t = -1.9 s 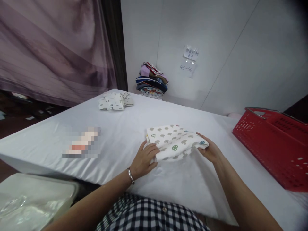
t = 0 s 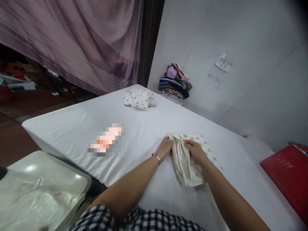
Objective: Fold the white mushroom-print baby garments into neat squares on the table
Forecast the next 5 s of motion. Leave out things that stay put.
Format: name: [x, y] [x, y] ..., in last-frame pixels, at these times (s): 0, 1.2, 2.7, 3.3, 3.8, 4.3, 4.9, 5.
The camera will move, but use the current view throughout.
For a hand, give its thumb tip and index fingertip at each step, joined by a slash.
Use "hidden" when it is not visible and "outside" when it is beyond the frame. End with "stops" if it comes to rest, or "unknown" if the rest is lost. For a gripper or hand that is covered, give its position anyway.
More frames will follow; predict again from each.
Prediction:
left hand: [174, 140]/[170, 137] [172, 135]/[173, 134] [173, 140]/[175, 140] [169, 139]/[169, 140] [170, 135]/[171, 136] [176, 147]/[176, 149] [182, 154]/[182, 157] [183, 153]/[183, 156]
right hand: [184, 144]/[182, 142] [180, 138]/[179, 139] [203, 140]/[204, 140] [203, 140]/[202, 144] stops

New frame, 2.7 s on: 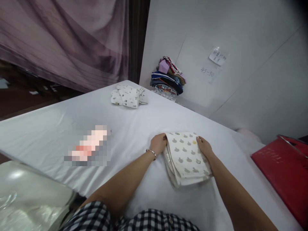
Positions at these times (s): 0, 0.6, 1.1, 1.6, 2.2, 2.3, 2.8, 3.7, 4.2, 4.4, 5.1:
left hand: [166, 140]/[168, 140] [161, 140]/[161, 140] [162, 135]/[163, 136] [168, 147]/[168, 150] [175, 156]/[175, 158] [176, 154]/[176, 157] [170, 156]/[166, 159] [181, 165]/[176, 173] [171, 166]/[174, 164] [174, 168]/[174, 167] [171, 169]/[171, 169]
right hand: [197, 137]/[197, 137] [197, 137]/[196, 141] [197, 138]/[196, 142] [197, 138]/[196, 142] [197, 138]/[196, 141] [197, 138]/[196, 141] [198, 138]/[197, 141] [179, 187]/[182, 161] [190, 171]/[188, 158] [189, 171]/[188, 158] [175, 185]/[179, 162]

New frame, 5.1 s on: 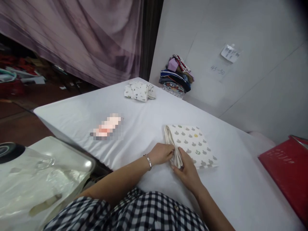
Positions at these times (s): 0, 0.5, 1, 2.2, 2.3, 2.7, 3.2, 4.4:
left hand: [172, 153]/[172, 154] [167, 131]/[166, 130] [166, 129]/[166, 129] [167, 128]/[167, 128] [167, 128]/[167, 128] [167, 128]/[166, 128] [168, 126]/[166, 128] [170, 127]/[168, 129]
right hand: [174, 166]/[179, 148] [175, 165]/[179, 149] [183, 158]/[182, 147] [197, 125]/[196, 127] [198, 125]/[197, 128] [198, 125]/[198, 129] [191, 126]/[190, 125] [177, 134]/[177, 136]

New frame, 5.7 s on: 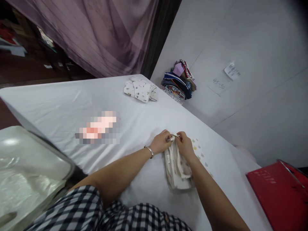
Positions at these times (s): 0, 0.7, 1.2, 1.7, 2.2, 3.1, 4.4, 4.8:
right hand: [178, 137]/[177, 135] [173, 144]/[174, 144] [173, 142]/[173, 143] [179, 140]/[179, 144] [177, 139]/[179, 144] [176, 141]/[174, 138] [171, 143]/[171, 142] [177, 141]/[174, 142]

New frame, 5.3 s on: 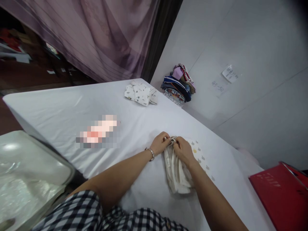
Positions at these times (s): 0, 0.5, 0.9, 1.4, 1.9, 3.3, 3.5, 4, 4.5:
right hand: [176, 142]/[175, 144] [175, 144]/[174, 144] [176, 145]/[174, 137] [175, 141]/[174, 138] [174, 141]/[173, 139] [172, 142]/[170, 140] [171, 143]/[169, 140] [173, 150]/[171, 139] [185, 180]/[182, 166]

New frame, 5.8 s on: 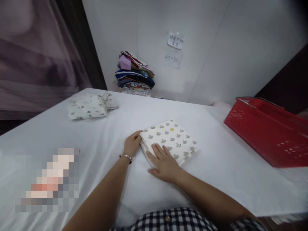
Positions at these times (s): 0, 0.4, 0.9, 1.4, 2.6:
left hand: [141, 136]/[142, 132] [140, 136]/[142, 134] [139, 136]/[141, 132] [147, 138]/[143, 131] [148, 138]/[144, 133]

